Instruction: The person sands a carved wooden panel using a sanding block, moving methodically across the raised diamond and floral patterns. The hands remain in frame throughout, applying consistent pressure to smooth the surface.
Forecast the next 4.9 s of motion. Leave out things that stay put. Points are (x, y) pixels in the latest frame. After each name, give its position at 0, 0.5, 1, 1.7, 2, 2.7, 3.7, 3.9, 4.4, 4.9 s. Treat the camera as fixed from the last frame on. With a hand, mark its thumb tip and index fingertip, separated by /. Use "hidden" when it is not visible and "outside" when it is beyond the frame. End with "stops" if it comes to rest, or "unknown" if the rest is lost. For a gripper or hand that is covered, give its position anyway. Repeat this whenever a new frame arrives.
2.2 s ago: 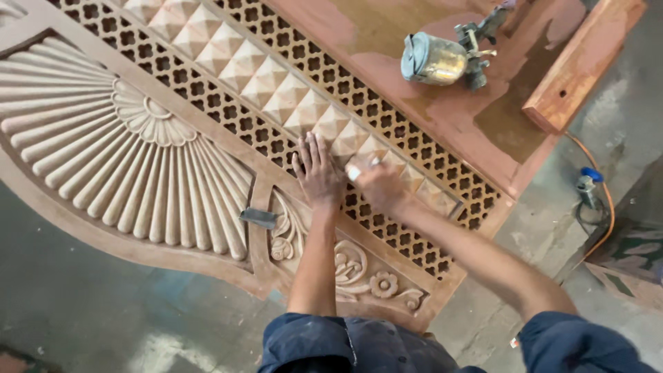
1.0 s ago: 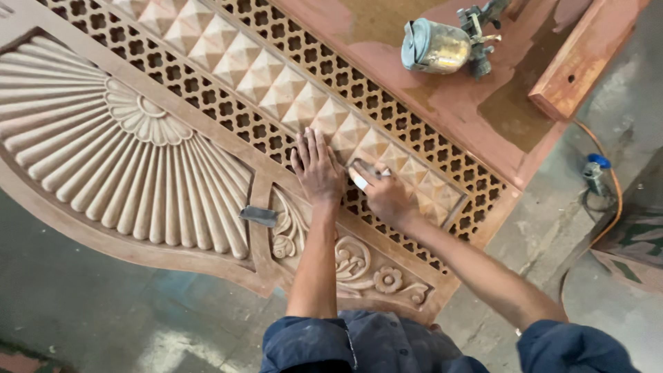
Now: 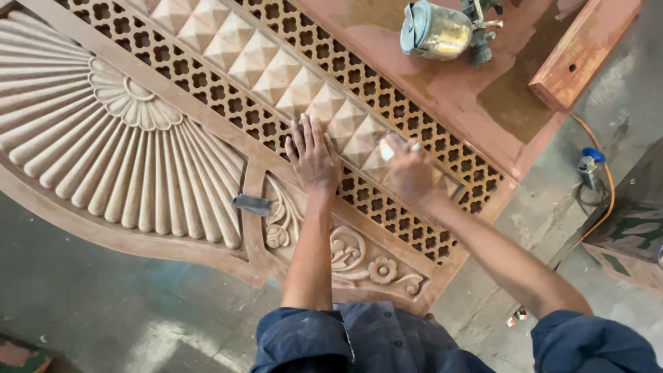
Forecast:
folded grey sandpaper piece: (386, 141) (384, 140) (375, 152) (354, 159) (378, 147) (374, 163) (387, 150) (395, 147) (398, 187) (395, 206)
left hand: (325, 135)/(311, 117) (326, 135)/(311, 117) (325, 133)/(309, 114) (325, 133)/(309, 114) (327, 136)/(312, 117) (331, 136)/(311, 117) (369, 181)/(393, 153) (376, 176)/(397, 145) (390, 185)/(398, 187) (397, 214)/(393, 175)
right hand: (375, 168)/(390, 159) (385, 159)/(393, 159) (380, 158)/(380, 149) (376, 163)/(368, 157) (389, 155)/(380, 145) (381, 166)/(378, 153) (415, 204)/(440, 193) (411, 205)/(438, 191) (408, 201)/(435, 187) (395, 225)/(406, 199)

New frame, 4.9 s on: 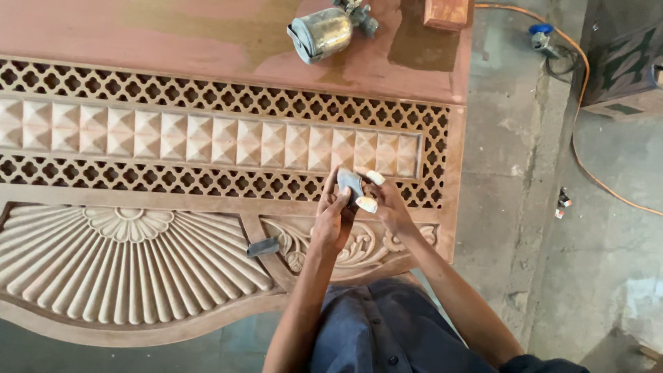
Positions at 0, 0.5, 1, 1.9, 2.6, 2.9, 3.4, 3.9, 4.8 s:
folded grey sandpaper piece: (350, 186) (351, 175) (348, 149) (349, 150) (350, 146) (350, 142) (351, 145) (348, 148) (344, 155)
left hand: (350, 192)/(336, 164) (345, 179)/(352, 180) (322, 162)/(331, 165) (346, 140)/(336, 139) (344, 135)/(341, 141) (345, 134)/(342, 139) (344, 132)/(342, 139) (343, 140)/(341, 147) (339, 148)/(338, 146)
right hand: (358, 200)/(357, 175) (357, 186)/(366, 170) (356, 158)/(358, 154) (360, 142)/(378, 125) (359, 148)/(363, 150) (357, 149)/(360, 148) (357, 146)/(359, 150) (360, 151)/(362, 151) (354, 157)/(355, 152)

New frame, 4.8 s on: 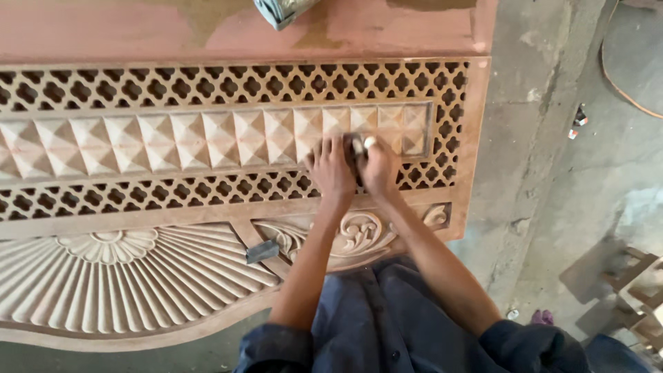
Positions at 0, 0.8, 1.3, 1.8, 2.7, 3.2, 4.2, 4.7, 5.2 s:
folded grey sandpaper piece: (352, 147) (354, 147) (359, 161) (365, 163) (374, 152) (373, 156) (369, 133) (389, 136) (351, 140)
left hand: (345, 141)/(344, 136) (340, 154)/(338, 132) (350, 169)/(348, 165) (356, 161)/(350, 156) (360, 159)/(360, 145) (357, 159)/(351, 149) (362, 137)/(348, 129) (392, 182)/(392, 161) (368, 186)/(344, 176)
right hand: (364, 146)/(365, 141) (366, 140)/(361, 136) (377, 160)/(374, 154) (375, 161)/(380, 159) (384, 156)/(384, 158) (385, 166)/(387, 161) (377, 134)/(374, 133) (393, 158)/(389, 142) (368, 147)/(350, 137)

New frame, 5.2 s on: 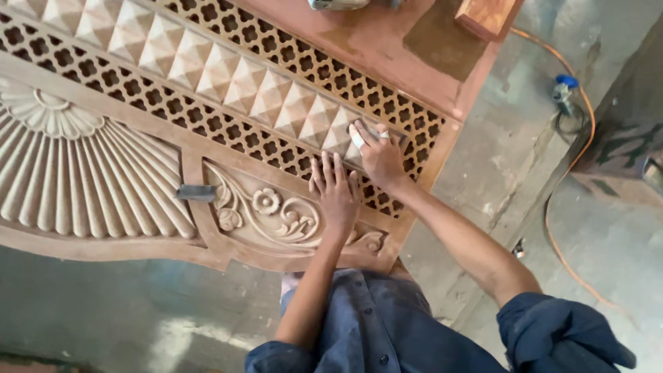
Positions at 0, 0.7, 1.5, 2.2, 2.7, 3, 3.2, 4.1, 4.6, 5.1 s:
folded grey sandpaper piece: (354, 126) (361, 133) (353, 143) (344, 139) (341, 156) (358, 161) (367, 143) (365, 150) (370, 144) (360, 169)
right hand: (365, 139)/(354, 124) (358, 148)/(350, 137) (358, 154)/(363, 161) (345, 147)/(345, 133) (364, 155)/(360, 150) (369, 159)/(363, 153) (369, 155)/(369, 150) (375, 164)/(373, 162) (372, 162)/(371, 163) (369, 170)/(364, 166)

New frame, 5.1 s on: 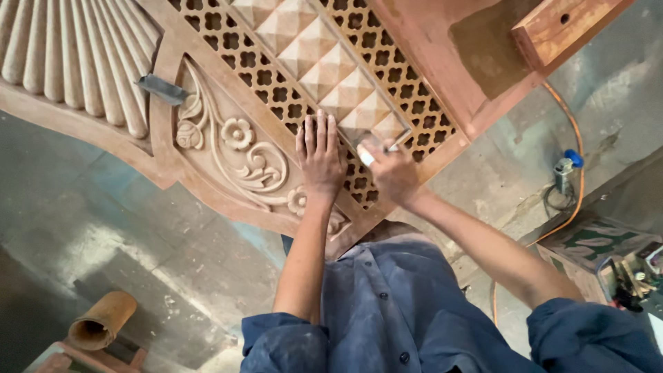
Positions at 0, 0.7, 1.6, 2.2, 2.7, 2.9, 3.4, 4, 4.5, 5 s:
folded grey sandpaper piece: (364, 142) (381, 130) (383, 106) (394, 128) (355, 174) (394, 116) (384, 138) (394, 117) (389, 109) (369, 90)
right hand: (373, 148)/(369, 142) (380, 135)/(384, 123) (390, 134)/(383, 110) (405, 154)/(394, 129) (375, 183)/(361, 170) (395, 149)/(393, 156) (389, 149)/(383, 131) (402, 145)/(388, 120) (400, 127)/(388, 103) (373, 103)/(365, 85)

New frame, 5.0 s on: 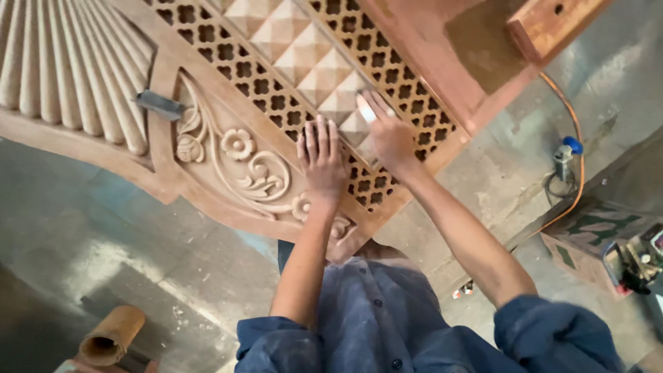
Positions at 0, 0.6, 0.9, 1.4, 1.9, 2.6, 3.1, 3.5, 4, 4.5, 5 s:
folded grey sandpaper piece: (365, 96) (386, 108) (382, 149) (370, 171) (343, 169) (290, 112) (300, 66) (360, 93) (337, 42) (315, 24) outside
left hand: (338, 141)/(329, 118) (337, 136)/(326, 112) (342, 145)/(344, 114) (309, 142)/(322, 113) (302, 135)/(317, 107) (285, 101)/(295, 73) (233, 32)/outside (228, 25)/outside (225, 15)/outside (228, 17)/outside (221, 0)/outside
right hand: (370, 108)/(360, 92) (387, 135)/(386, 105) (373, 177)/(386, 142) (348, 191)/(367, 173) (331, 184)/(344, 163) (285, 148)/(296, 121) (290, 85)/(302, 71) (344, 98)/(354, 85) (302, 52)/(314, 39) (298, 38)/(312, 23) outside

